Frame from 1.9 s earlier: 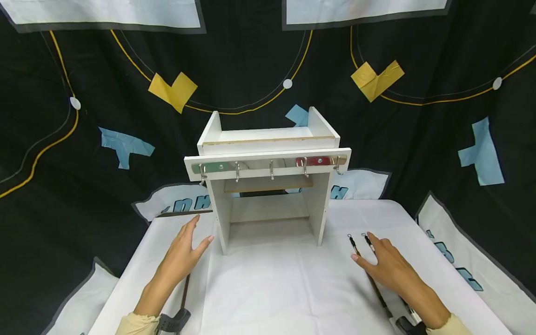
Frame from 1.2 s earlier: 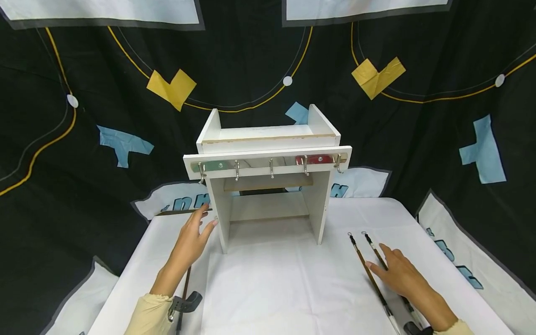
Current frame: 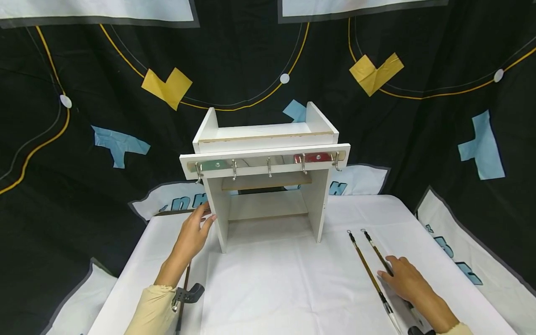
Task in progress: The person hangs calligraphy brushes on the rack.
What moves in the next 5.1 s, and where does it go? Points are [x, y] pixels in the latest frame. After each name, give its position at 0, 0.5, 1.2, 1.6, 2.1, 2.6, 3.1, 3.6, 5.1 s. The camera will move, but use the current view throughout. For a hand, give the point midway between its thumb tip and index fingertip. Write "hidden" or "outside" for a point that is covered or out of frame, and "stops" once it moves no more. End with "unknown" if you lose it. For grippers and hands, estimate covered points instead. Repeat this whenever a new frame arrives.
dark brown calligraphy brush with white band: [389, 271] [389, 271] [389, 270] [389, 271] [390, 271] [394, 259] [381, 249] [364, 245] [327, 229]
right hand: [376, 265] [376, 266] [380, 267] [381, 268] [381, 266] [383, 252] [371, 245] [353, 239] [320, 231]

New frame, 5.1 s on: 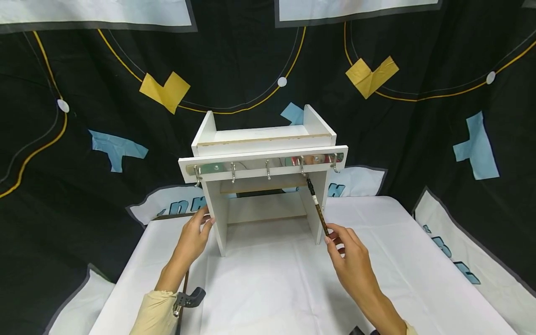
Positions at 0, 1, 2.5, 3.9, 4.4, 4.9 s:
dark brown calligraphy brush with white band: [326, 230] [321, 228] [305, 218] [303, 217] stops
right hand: [319, 232] [313, 229] [298, 221] [295, 219] [296, 221] [313, 229]

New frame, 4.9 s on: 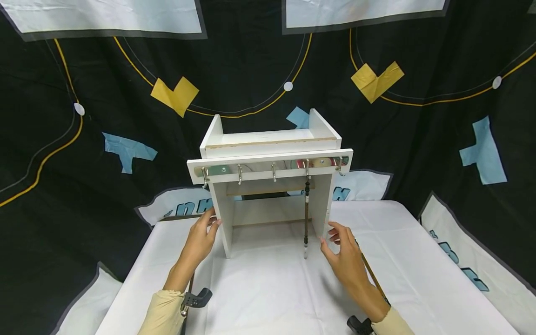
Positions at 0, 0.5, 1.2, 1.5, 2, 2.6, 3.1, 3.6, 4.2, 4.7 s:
golden brown calligraphy brush: [374, 280] [374, 280] [374, 280] [374, 280] [375, 280] [375, 279] [375, 279] [375, 278] [371, 268] [364, 263]
right hand: [317, 231] [358, 242] [367, 266] [366, 268] [363, 271] [363, 270] [364, 270] [365, 268] [357, 259] [352, 252]

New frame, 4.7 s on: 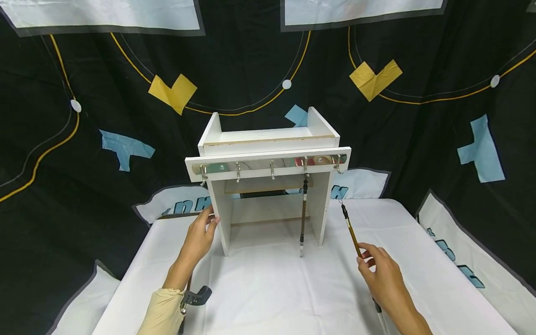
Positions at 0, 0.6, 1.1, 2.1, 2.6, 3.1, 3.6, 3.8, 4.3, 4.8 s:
golden brown calligraphy brush: [362, 261] [355, 257] [342, 250] [315, 246] [302, 244] [296, 241] [293, 239] [292, 239] [290, 236] [284, 232]
right hand: [350, 250] [343, 245] [332, 240] [304, 237] [291, 236] [287, 233] [283, 231] [281, 231] [280, 230] [275, 228]

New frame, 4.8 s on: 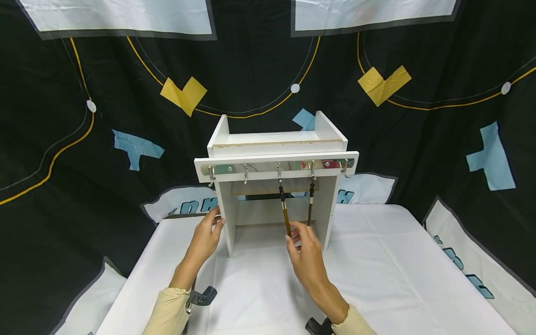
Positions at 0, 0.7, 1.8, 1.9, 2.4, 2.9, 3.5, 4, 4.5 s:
golden brown calligraphy brush: [290, 234] [284, 229] [282, 225] stops
right hand: [281, 230] [276, 227] [274, 224] [274, 225] [273, 226] [274, 228] [306, 228] [332, 208] [325, 208]

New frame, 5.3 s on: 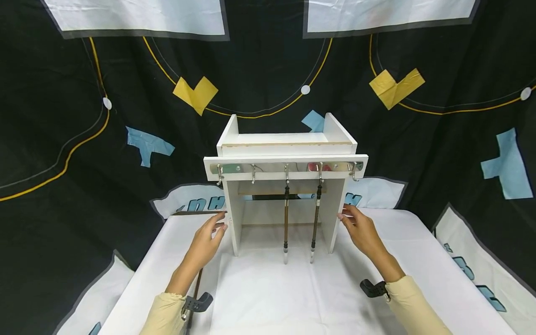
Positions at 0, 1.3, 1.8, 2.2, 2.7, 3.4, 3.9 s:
left hand: [220, 218] [193, 276] [197, 274] [196, 271] [194, 272] [193, 268] [199, 256]

